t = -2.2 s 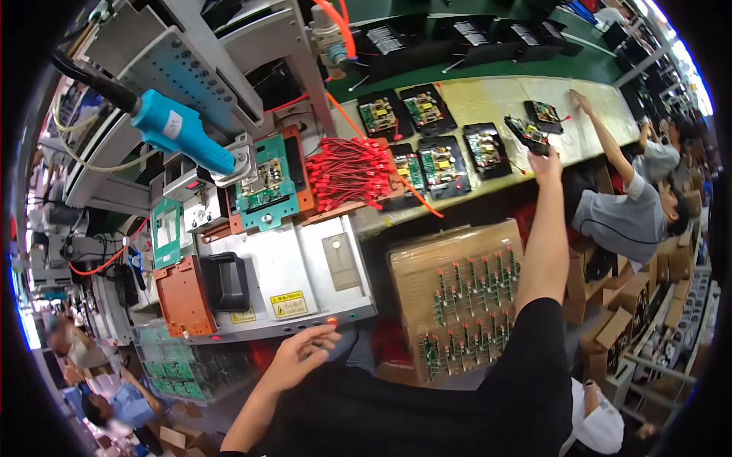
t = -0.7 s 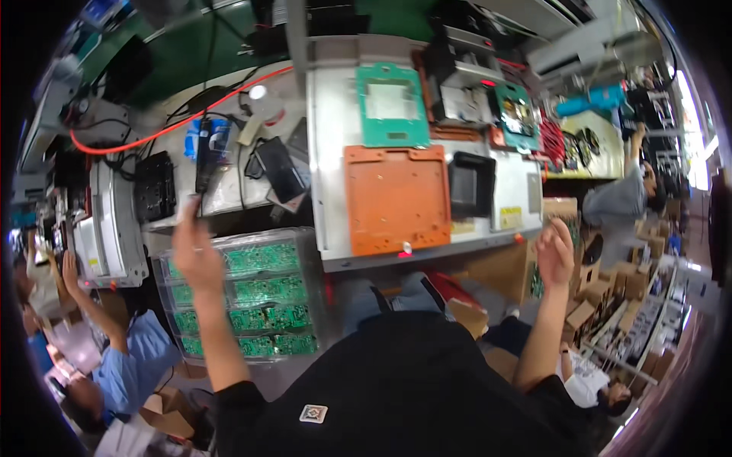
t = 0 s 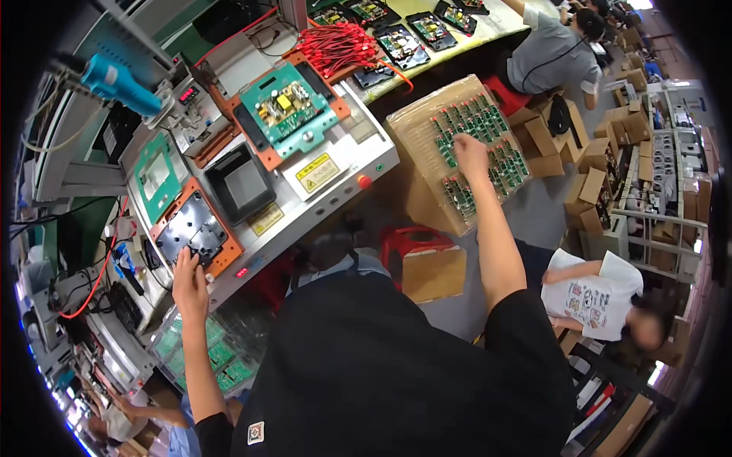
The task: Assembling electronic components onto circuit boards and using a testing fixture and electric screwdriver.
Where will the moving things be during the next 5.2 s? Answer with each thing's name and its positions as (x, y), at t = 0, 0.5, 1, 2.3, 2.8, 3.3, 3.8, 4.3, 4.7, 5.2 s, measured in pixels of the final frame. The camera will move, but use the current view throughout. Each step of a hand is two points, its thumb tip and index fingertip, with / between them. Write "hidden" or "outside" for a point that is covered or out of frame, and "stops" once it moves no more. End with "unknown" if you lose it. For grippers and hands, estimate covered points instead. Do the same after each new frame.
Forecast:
narrow green circuit board: hidden hidden (342, 184) (187, 244) (190, 253) (184, 257) stops
green hinged fixture lid: (158, 175) (158, 175) (158, 175) (158, 175) (158, 175) (180, 136) (206, 214) (214, 188) (226, 167) (198, 225)
left hand: (194, 269)/(191, 257) (192, 270)/(189, 258) (321, 220)/(316, 198) (225, 223)/(218, 212) (236, 232)/(225, 217) (207, 234)/(230, 228) (241, 227)/(258, 246) (220, 270)/(226, 270) (253, 294)/(235, 297) (226, 324)/(214, 314)
right hand: (453, 146)/(453, 140) (430, 143)/(436, 144) (387, 153)/(382, 142) (250, 189)/(244, 183) (266, 201)/(254, 197) (202, 100)/(219, 93) (261, 211)/(249, 209) (276, 188)/(268, 184) (283, 177)/(281, 169) (267, 244)/(268, 254)

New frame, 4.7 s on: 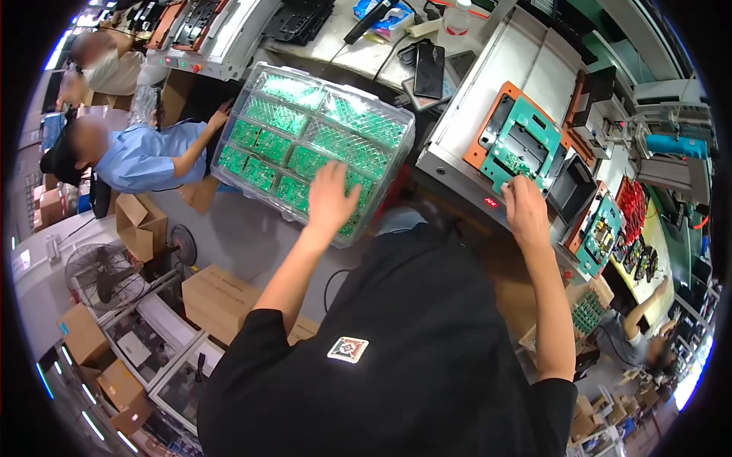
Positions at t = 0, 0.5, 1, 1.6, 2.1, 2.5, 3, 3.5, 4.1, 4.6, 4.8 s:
green hinged fixture lid: (522, 146) (508, 155) stops
yellow power circuit board: hidden (320, 154) (488, 153) (484, 153) (490, 148) (494, 148) (488, 152) (488, 152) (495, 153) (502, 152) (527, 103)
left hand: (350, 181)/(338, 162) (328, 175)/(330, 154) (444, 170)/(456, 142) (467, 159)/(471, 144) (477, 158)/(477, 148) (479, 158)/(482, 146) (400, 178)/(397, 136) (395, 184)/(389, 135) stops
right hand: (505, 190)/(512, 187) (475, 214)/(455, 212) (498, 171)/(511, 138) (489, 172)/(502, 147) (498, 169)/(509, 144) (501, 168)/(511, 146) (529, 224)/(537, 213) (490, 171)/(506, 158) (492, 173)/(507, 161) (491, 173)/(507, 159) (501, 182)/(518, 166)

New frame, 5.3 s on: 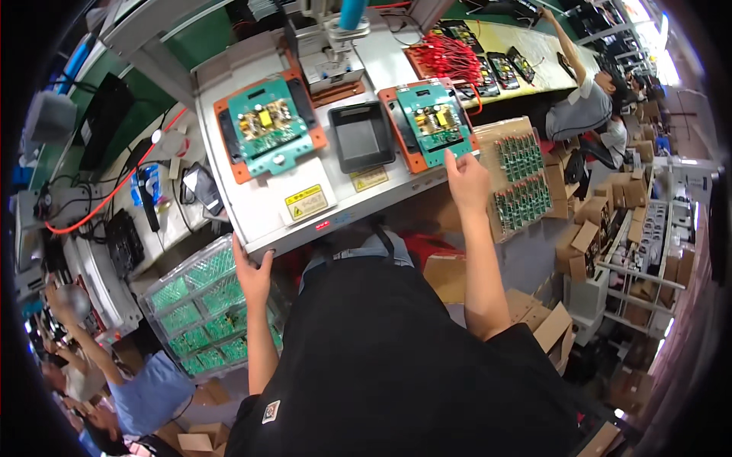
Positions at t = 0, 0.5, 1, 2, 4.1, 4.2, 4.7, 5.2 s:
green hinged fixture lid: (436, 122) (403, 141) (368, 43) (411, 46) stops
black panel with mounted circuit boards: (435, 119) (435, 119) (435, 119) (475, 233) (441, 149) (440, 157) (442, 162) (463, 156)
short red connector wire: hidden hidden hidden hidden (425, 146) (421, 146) (431, 156) (468, 157)
left hand: (267, 252)/(235, 232) (238, 242)/(211, 229) (358, 209)/(356, 198) (398, 261)/(372, 225) (409, 190)/(391, 173) (412, 198)/(393, 177) (378, 211)/(363, 186) (407, 201)/(406, 175)
right hand: (448, 155)/(455, 167) (415, 189)/(419, 170) (399, 34)/(395, 22) (505, 163)/(500, 156) (431, 145)/(424, 144) (428, 144)/(423, 144) (437, 155)/(430, 163) (474, 158)/(468, 158)

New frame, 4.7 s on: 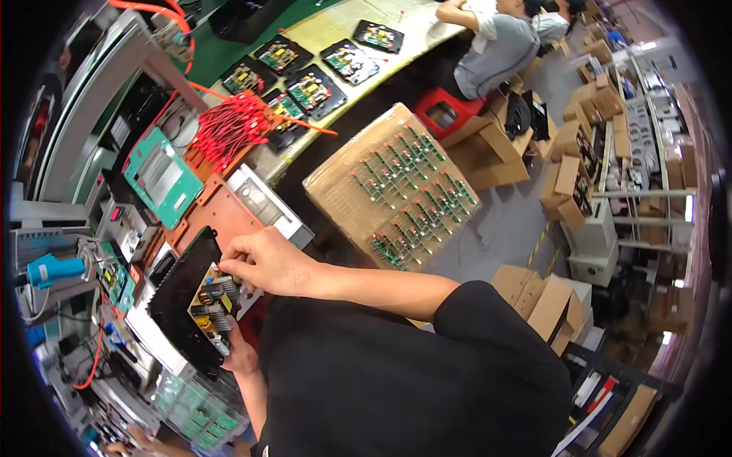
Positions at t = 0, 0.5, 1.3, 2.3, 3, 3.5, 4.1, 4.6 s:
green hinged fixture lid: (114, 281) (114, 281) (114, 281) (114, 281) (114, 281) (114, 281) (99, 263) (113, 252)
black panel with mounted circuit boards: (197, 303) (236, 270) (247, 282) (192, 320) (203, 329) (201, 336) (200, 341) (195, 333)
short red connector wire: (223, 267) (273, 234) (266, 245) (294, 239) (340, 191) (223, 204) (208, 204) (222, 199)
left hand: (230, 318)/(203, 307) (257, 292)/(236, 276) (271, 301)/(249, 287) (219, 338)/(200, 332) (219, 347)/(200, 340) (213, 355)/(194, 343) (209, 362)/(189, 351) (204, 356)/(182, 343)
right hand: (225, 266)/(231, 271) (279, 233)/(277, 233) (268, 243)/(268, 246) (292, 243)/(293, 237) (329, 190)/(332, 192) (217, 214)/(218, 212) (166, 175)/(171, 173) (188, 171)/(181, 174)

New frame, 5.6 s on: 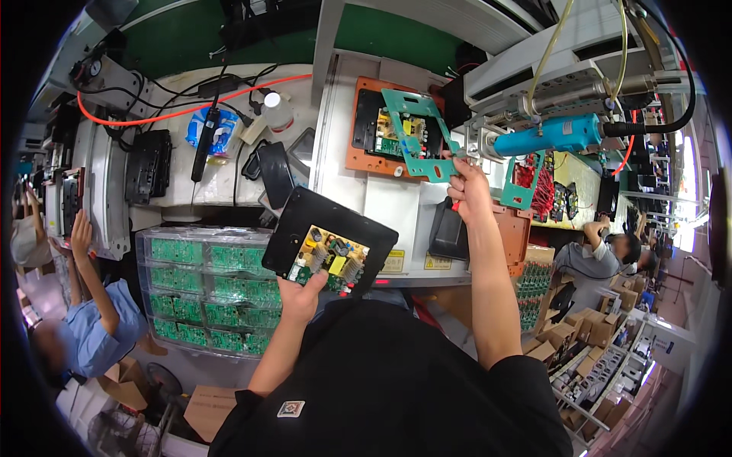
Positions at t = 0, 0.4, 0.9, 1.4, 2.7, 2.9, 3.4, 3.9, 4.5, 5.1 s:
green hinged fixture lid: (421, 135) (425, 136) (415, 137) (416, 137) (361, 122) (369, 127) (356, 114) (374, 120) (380, 143) (387, 145)
black panel with mounted circuit boards: (331, 247) (355, 246) (379, 247) (386, 248) (386, 248) (386, 248) (386, 248) (386, 248) (386, 248) (360, 248)
short red connector wire: (455, 205) (450, 212) (432, 217) (438, 217) (435, 297) (440, 296) (412, 291) (425, 292) (458, 282) (377, 252)
left hand: (324, 276)/(302, 240) (351, 272)/(343, 245) (373, 264)/(370, 247) (390, 336)/(421, 256) (315, 116)/(316, 119) (325, 120)/(324, 125) (314, 109)/(313, 115) (333, 111)/(335, 121) (340, 143)/(341, 147) (320, 128)/(333, 143)
right hand: (457, 160)/(447, 155) (463, 165)/(460, 163) (441, 168)/(445, 162) (446, 167)/(451, 161) (455, 278)/(456, 278) (452, 276)/(450, 278) (432, 263)/(429, 266) (446, 263)/(439, 266) (450, 278)/(446, 281) (367, 260)/(377, 245)

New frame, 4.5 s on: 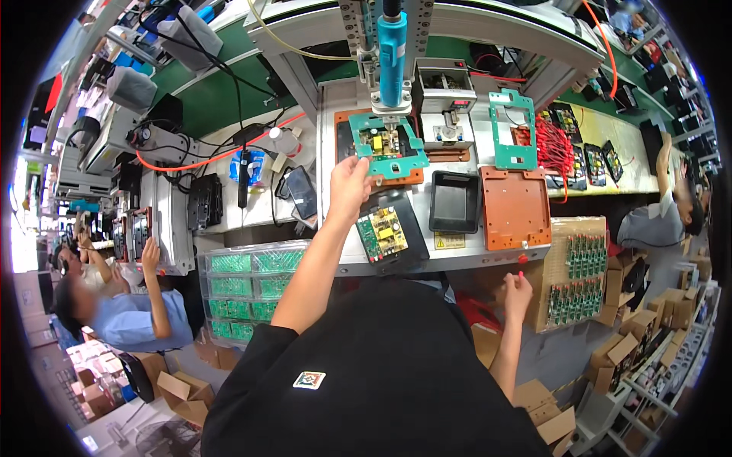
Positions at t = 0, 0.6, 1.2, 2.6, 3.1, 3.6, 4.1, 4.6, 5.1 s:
green hinged fixture lid: (387, 144) (381, 140) (366, 121) (367, 153) (369, 156) (361, 138) stops
black panel with mounted circuit boards: (391, 232) (394, 245) (500, 234) (559, 279) (546, 263) (549, 263) (325, 251) (254, 238) (270, 257)
short red connector wire: (519, 276) (430, 256) (520, 288) (501, 325) (487, 278) (513, 309) (472, 255) (498, 287) hidden
left hand: (367, 157)/(370, 161) (340, 146)/(356, 157) (350, 117)/(334, 98) (310, 152)/(319, 144) (313, 153)/(324, 146) (306, 174)/(301, 174) (316, 271)/(316, 252) (239, 253)/(247, 239) (254, 279)/(256, 261)
right hand: (510, 273)/(508, 277) (420, 264)/(430, 250) (530, 248)/(528, 232) (534, 304)/(529, 299) (527, 265)/(519, 259) (540, 285)/(538, 276) (463, 260)/(461, 268) (507, 268)/(503, 271) (493, 236)/(487, 228)

